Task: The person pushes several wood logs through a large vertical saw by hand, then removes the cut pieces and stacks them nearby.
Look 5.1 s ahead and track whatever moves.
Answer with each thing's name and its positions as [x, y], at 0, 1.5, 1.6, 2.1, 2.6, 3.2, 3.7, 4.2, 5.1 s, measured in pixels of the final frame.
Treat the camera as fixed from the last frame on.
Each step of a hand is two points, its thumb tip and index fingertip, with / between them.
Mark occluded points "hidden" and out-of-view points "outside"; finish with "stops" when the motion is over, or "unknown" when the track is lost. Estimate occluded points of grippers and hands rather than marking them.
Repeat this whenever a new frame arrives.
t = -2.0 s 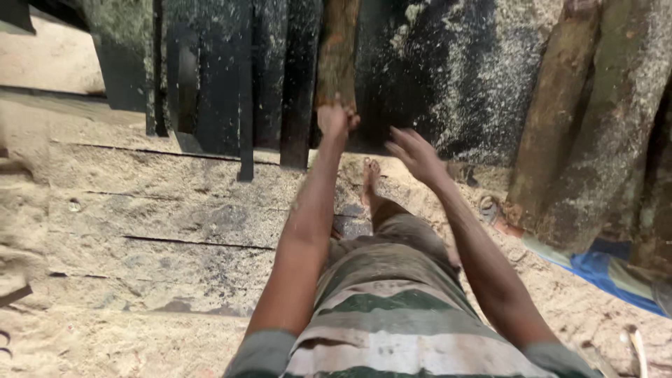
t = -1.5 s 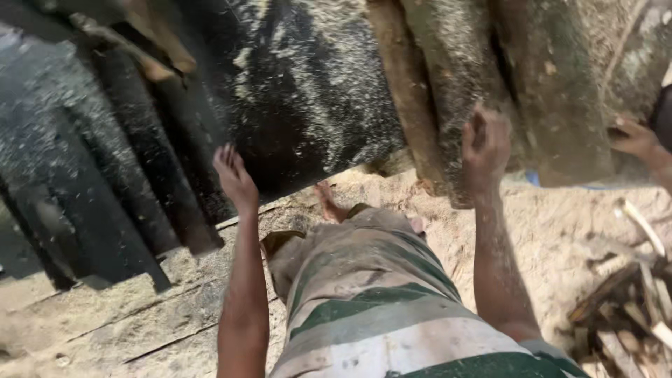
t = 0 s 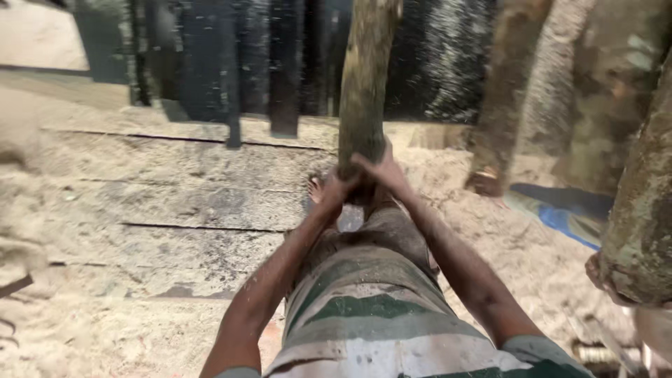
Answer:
olive-brown bark log: [366, 84] outside outside outside outside outside outside outside [342, 101]
left hand: [361, 174]/[359, 166] [383, 26]/[355, 28] outside outside outside outside [325, 152]/[318, 157] [323, 147]/[317, 142] [334, 207]/[336, 192]
right hand: [357, 157]/[383, 133] outside outside outside outside outside outside [425, 55]/[416, 55] [342, 185]/[369, 152]

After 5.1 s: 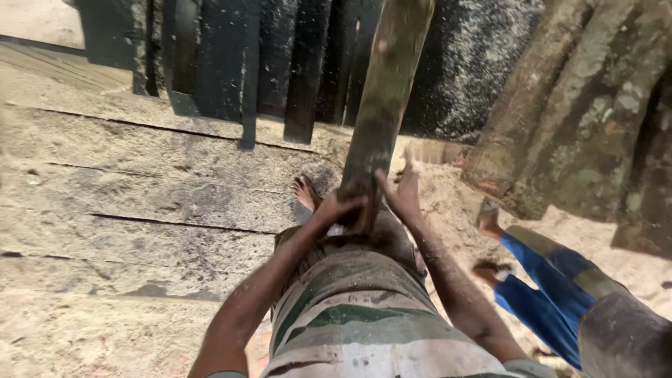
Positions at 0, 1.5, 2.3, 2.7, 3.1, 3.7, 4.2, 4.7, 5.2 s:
olive-brown bark log: [386, 100] outside outside outside outside [394, 60] [312, 49] [321, 44] [304, 23]
left hand: [366, 205]/[363, 191] [389, 52]/[339, 7] outside [346, 127]/[336, 112] [290, 223]/[283, 220] [321, 183]/[313, 156] [281, 185]/[282, 150] [287, 144]/[291, 105] [286, 143]/[278, 113]
right hand: [372, 185]/[401, 154] outside outside outside [388, 84]/[410, 50] [367, 61]/[419, 31] [295, 87]/[338, 66] [318, 47]/[357, 32] [304, 110]/[326, 91]

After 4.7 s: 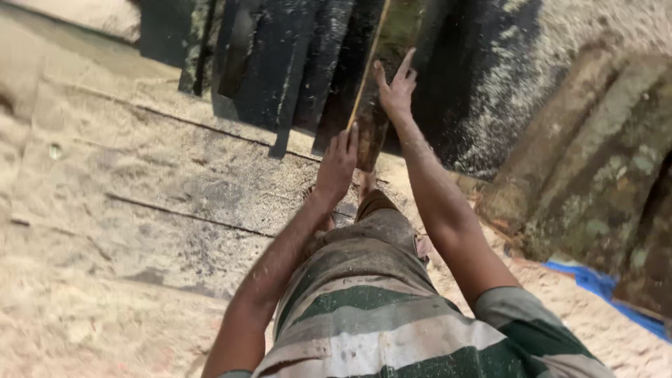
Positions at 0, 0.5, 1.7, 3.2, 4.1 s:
olive-brown bark log: [385, 73] [375, 55] [462, 42] hidden hidden
pale lichen-spotted log: [598, 158] [598, 158] [536, 218] [422, 157] [405, 129]
left hand: [339, 163]/[350, 129] [339, 164]/[338, 137] [389, 236]/[394, 223] [407, 306]/[381, 253] [392, 268]/[362, 229]
right hand: [378, 72]/[417, 59] [357, 131]/[381, 116] [557, 328]/[534, 311] [410, 258]/[418, 229] [389, 223]/[410, 204]

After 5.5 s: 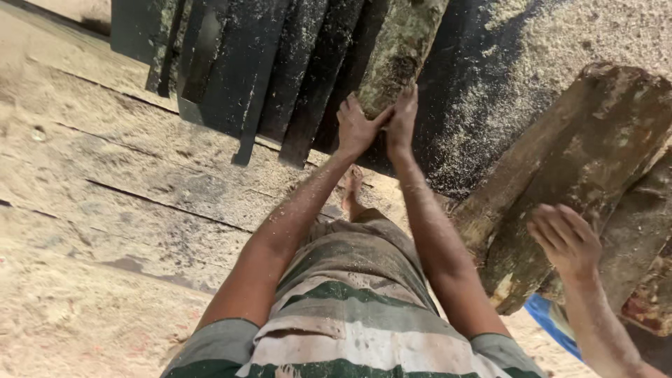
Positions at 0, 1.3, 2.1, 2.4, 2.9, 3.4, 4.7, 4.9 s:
pale lichen-spotted log: [402, 53] hidden [470, 163] [434, 220] [373, 238] [355, 215] [417, 92] [418, 96]
left hand: [393, 110]/[349, 94] [265, 321]/[274, 339] [276, 282]/[263, 266] [391, 296]/[372, 255] [324, 290]/[333, 287] [330, 318]/[308, 262] [364, 158]/[368, 131] [365, 151]/[369, 125]
right hand: [407, 93]/[411, 85] [460, 79]/[482, 64] [482, 182]/[519, 173] [413, 252]/[452, 231] [344, 317]/[386, 292] [332, 285]/[368, 258] [415, 136]/[429, 122] [417, 134]/[430, 118]

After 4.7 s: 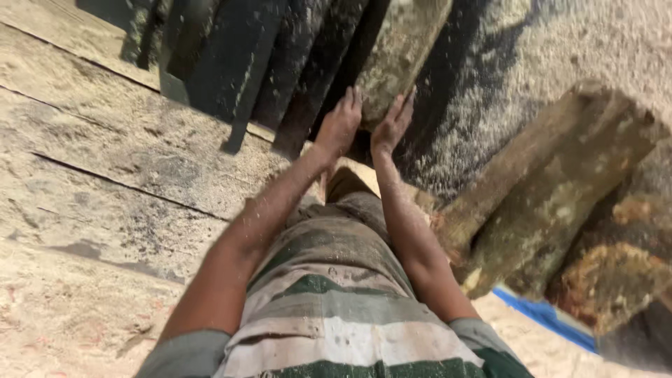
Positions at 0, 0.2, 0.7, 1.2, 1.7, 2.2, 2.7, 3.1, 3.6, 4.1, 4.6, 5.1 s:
pale lichen-spotted log: [404, 55] [405, 58] [396, 24] outside outside [353, 169] [307, 161] [317, 126] [304, 132] [312, 104] [307, 114] hidden
left hand: [349, 117]/[354, 90] [349, 111]/[356, 84] [325, 158]/[323, 143] [246, 240]/[241, 234] [238, 268]/[239, 254] [250, 291]/[247, 260] [232, 255]/[247, 230] [258, 206]/[267, 181] [261, 196]/[263, 173] [276, 132]/[278, 106] [235, 222]/[222, 195] [203, 271]/[185, 246]
right hand: [398, 101]/[412, 92] [400, 99]/[413, 88] [416, 29]/[432, 22] [381, 99]/[410, 79] [363, 166]/[369, 155] [323, 181]/[380, 172] [267, 179]/[325, 171] [288, 133]/[346, 130] [298, 181]/[310, 167] [330, 149]/[339, 130] [317, 258]/[335, 242] [317, 254]/[329, 241]

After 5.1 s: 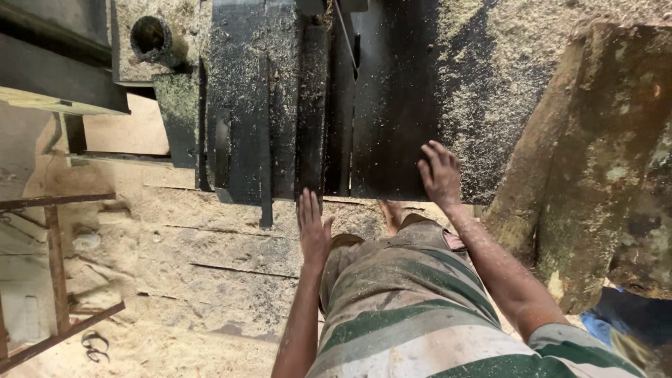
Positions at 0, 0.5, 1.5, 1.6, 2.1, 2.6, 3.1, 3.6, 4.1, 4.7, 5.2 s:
pale lichen-spotted log: hidden hidden [455, 118] [430, 130] [372, 112] [354, 77] hidden hidden hidden hidden hidden
thick dark brown log: [598, 163] [598, 163] [598, 163] [598, 163] [598, 163] [598, 163] [598, 163] [655, 200] [638, 180] [443, 186] [402, 205]
left hand: [332, 214]/[310, 193] [322, 275]/[312, 274] [368, 235]/[362, 227] [381, 237]/[381, 231] [365, 190]/[375, 198] [352, 112]/[363, 124] [359, 141]/[349, 131] [408, 195]/[401, 181] [514, 229]/[504, 219] [407, 263]/[388, 245] [404, 328]/[368, 275]
right hand: [420, 162]/[427, 146] [440, 112]/[439, 104] [422, 164]/[461, 146] [397, 199]/[434, 177] [358, 148]/[379, 124] [415, 154]/[419, 136] [612, 254]/[606, 251] [646, 284]/[616, 258] [624, 253]/[619, 244] [417, 244]/[439, 226] [412, 286]/[420, 255]

